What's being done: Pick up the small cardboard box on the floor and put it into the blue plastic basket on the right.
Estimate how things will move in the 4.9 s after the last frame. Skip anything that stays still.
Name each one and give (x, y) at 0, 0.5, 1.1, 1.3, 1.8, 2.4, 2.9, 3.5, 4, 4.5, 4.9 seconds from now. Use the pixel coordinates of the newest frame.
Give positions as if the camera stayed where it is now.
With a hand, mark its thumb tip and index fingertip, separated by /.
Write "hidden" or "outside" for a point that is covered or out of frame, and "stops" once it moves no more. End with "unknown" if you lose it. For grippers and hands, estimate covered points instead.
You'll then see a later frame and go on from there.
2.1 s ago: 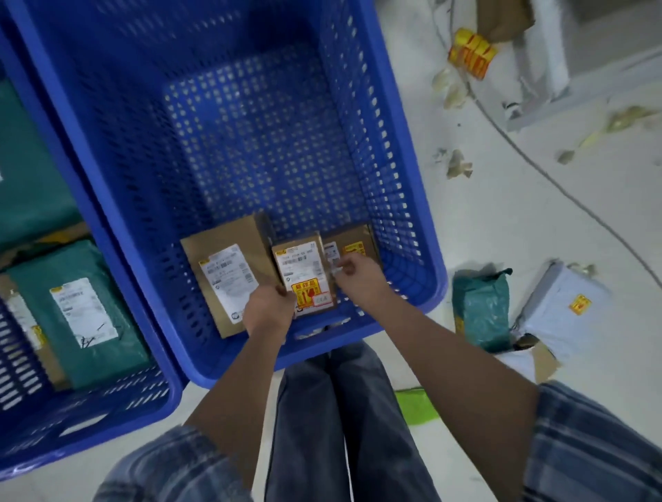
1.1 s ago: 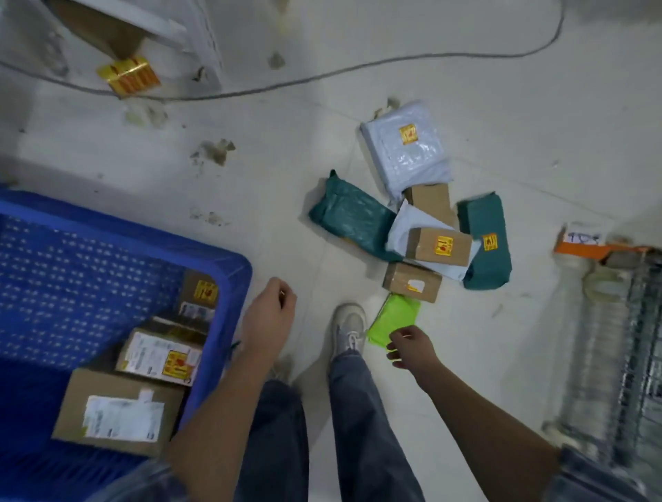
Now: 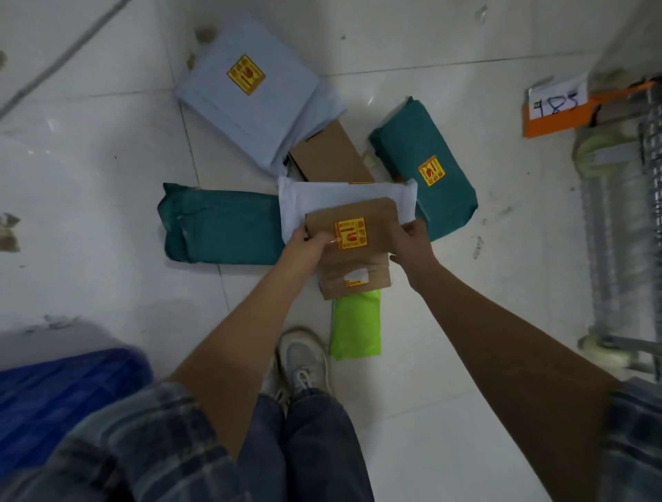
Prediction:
small cardboard box with yellow fragile stickers: (352, 231) (306, 280) (257, 320) (216, 320) outside outside outside (37, 484) outside stops
left hand: (333, 232)/(324, 225) (266, 251)/(249, 260) (241, 351)/(229, 308) (175, 402)/(172, 356) outside outside outside outside/(67, 499) outside outside outside/(245, 498)
right hand: (385, 220)/(395, 226) (333, 278)/(336, 284) (262, 352)/(278, 327) (190, 391)/(211, 356) outside outside outside/(26, 475) (67, 466)/(78, 440) outside outside (420, 455)/(419, 458)

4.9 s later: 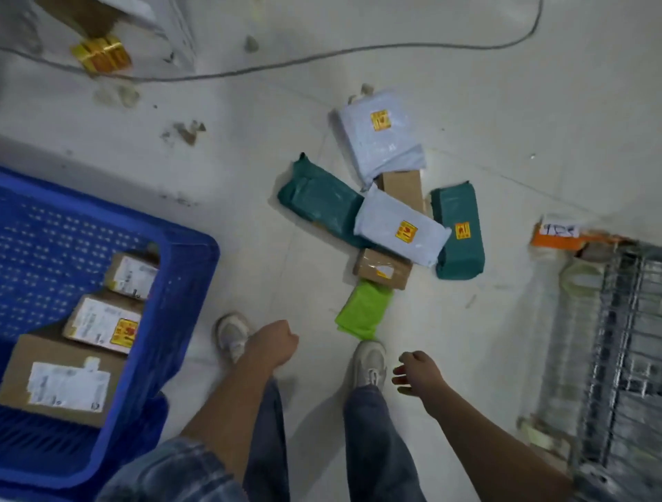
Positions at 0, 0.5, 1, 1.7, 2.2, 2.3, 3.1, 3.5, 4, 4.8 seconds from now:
small cardboard box with white label: (383, 268) (383, 268) (384, 269) (378, 285) (372, 296) (351, 307) (70, 302) (53, 298) (122, 277) (120, 283)
left hand: (289, 331)/(286, 336) (361, 287)/(344, 280) (371, 271)/(363, 262) (395, 258)/(380, 278) (370, 313)/(362, 298) (340, 327)/(331, 310) (11, 319)/(3, 296) (28, 304)/(36, 307) (101, 300)/(102, 296) (91, 312)/(97, 317)
right hand: (402, 359)/(400, 362) (443, 322)/(440, 324) (404, 274)/(403, 275) (386, 320)/(405, 285) (392, 313)/(377, 312) (370, 323)/(361, 317) (44, 302)/(55, 271) (49, 288)/(78, 262) (130, 275)/(140, 269) (110, 258)/(119, 253)

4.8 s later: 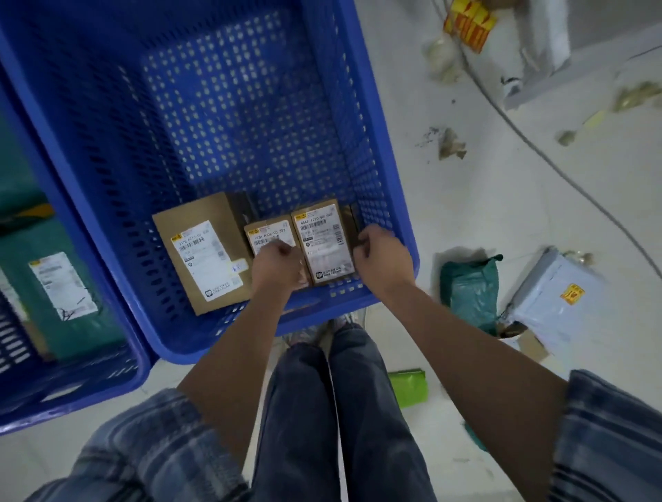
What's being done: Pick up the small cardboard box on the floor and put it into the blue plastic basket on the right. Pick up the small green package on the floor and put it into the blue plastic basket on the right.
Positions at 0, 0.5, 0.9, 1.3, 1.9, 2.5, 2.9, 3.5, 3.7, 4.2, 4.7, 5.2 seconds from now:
small lime green package: (408, 387) (408, 387) (408, 387) (408, 387) (404, 398) (418, 418) (434, 463) (430, 428) (403, 381) (249, 270) (209, 277) (205, 275)
left hand: (294, 247)/(295, 256) (437, 313)/(438, 324) (398, 394)/(396, 404) (404, 428)/(399, 419) (403, 404)/(393, 380) (426, 431)/(419, 414) (438, 472)/(440, 462) (421, 438)/(425, 424) (397, 388)/(403, 382) (222, 283)/(222, 283) (192, 306)/(177, 272) (207, 328)/(206, 327)
right hand: (363, 241)/(364, 236) (453, 402)/(443, 412) (427, 489)/(419, 495) (416, 466)/(413, 471) (398, 401)/(394, 400) (423, 431)/(415, 423) (438, 481)/(437, 468) (456, 455)/(456, 449) (432, 403)/(429, 389) (273, 267)/(272, 259) (228, 281)/(226, 268) (250, 287)/(250, 292)

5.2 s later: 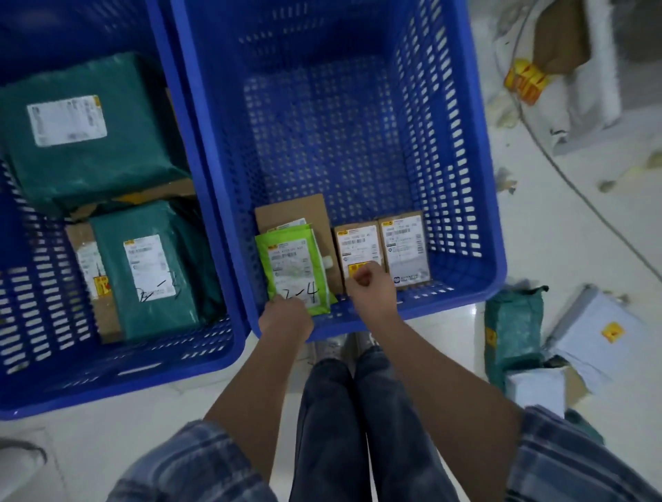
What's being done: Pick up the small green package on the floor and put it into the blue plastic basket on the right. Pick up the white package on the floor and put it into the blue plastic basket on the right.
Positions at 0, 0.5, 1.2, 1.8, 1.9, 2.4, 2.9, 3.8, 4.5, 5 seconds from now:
oblong white package: (536, 391) (536, 391) (536, 391) (530, 409) (529, 409) (556, 419) (612, 427) (596, 280) (388, 137) (368, 166)
left hand: (298, 316)/(292, 316) (438, 295)/(428, 294) (549, 438)/(552, 449) (544, 386)/(532, 372) (544, 386)/(531, 374) (591, 389)/(551, 366) (641, 408)/(617, 384) (534, 273)/(511, 252) (357, 135)/(302, 116) (352, 151)/(317, 158)
right hand: (349, 279)/(353, 282) (495, 385)/(492, 387) outside (550, 452)/(540, 448) (551, 444)/(541, 440) (588, 471)/(573, 456) (648, 478)/(621, 464) outside (444, 120)/(451, 112) (402, 157)/(412, 125)

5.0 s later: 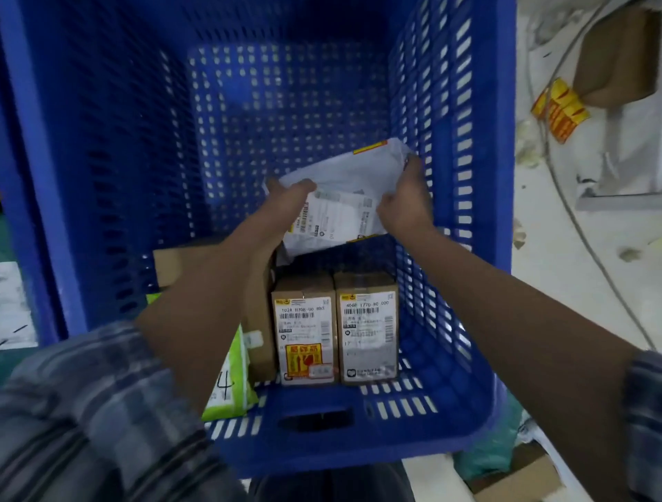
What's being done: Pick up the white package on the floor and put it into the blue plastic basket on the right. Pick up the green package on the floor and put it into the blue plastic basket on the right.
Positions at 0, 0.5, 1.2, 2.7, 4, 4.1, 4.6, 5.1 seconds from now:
oblong white package: (339, 200) (336, 235) (349, 240) stops
long dark green package: (494, 443) (494, 443) (494, 443) (524, 439) outside outside outside (565, 492)
left hand: (316, 180)/(272, 177) (320, 216)/(288, 210) (301, 262)/(301, 272) (530, 422)/(507, 394) (645, 474)/(573, 423) outside/(588, 445) outside/(587, 474) (476, 464)/(417, 395)
right hand: (386, 197)/(406, 154) (359, 246)/(385, 207) (486, 302)/(469, 301) (527, 500)/(506, 495) outside outside outside outside

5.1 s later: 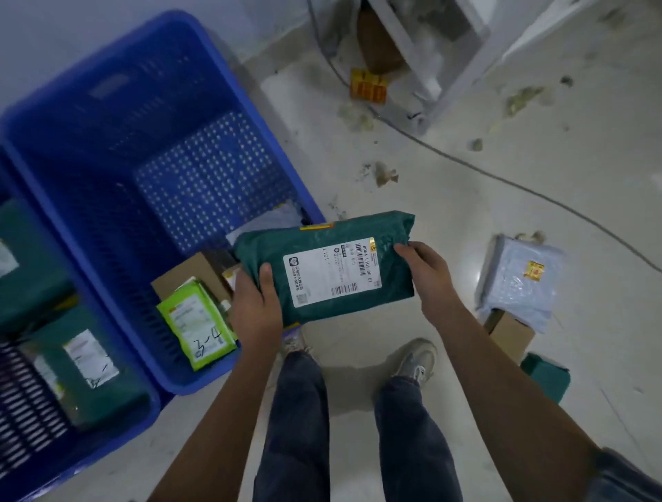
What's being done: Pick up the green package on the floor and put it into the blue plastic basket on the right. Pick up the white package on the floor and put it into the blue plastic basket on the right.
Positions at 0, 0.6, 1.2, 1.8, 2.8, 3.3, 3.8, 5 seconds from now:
long dark green package: (326, 267) (209, 186) (257, 222) (255, 228) (255, 228) (255, 228) hidden hidden
large square white package: (523, 282) (523, 282) (523, 282) (523, 282) (523, 282) (523, 282) (523, 282) (539, 271)
left hand: (260, 264)/(251, 260) (162, 207)/(172, 206) (232, 215)/(221, 234) (246, 239)/(246, 245) (354, 246)/(351, 256) (467, 294)/(474, 302) (520, 259)/(520, 267) (534, 262)/(513, 261)
right hand: (396, 246)/(393, 250) (238, 159)/(250, 145) (283, 211)/(298, 198) (289, 228)/(288, 232) (453, 374)/(452, 379) (553, 385)/(547, 384) (564, 371)/(560, 370) (558, 281)/(563, 285)

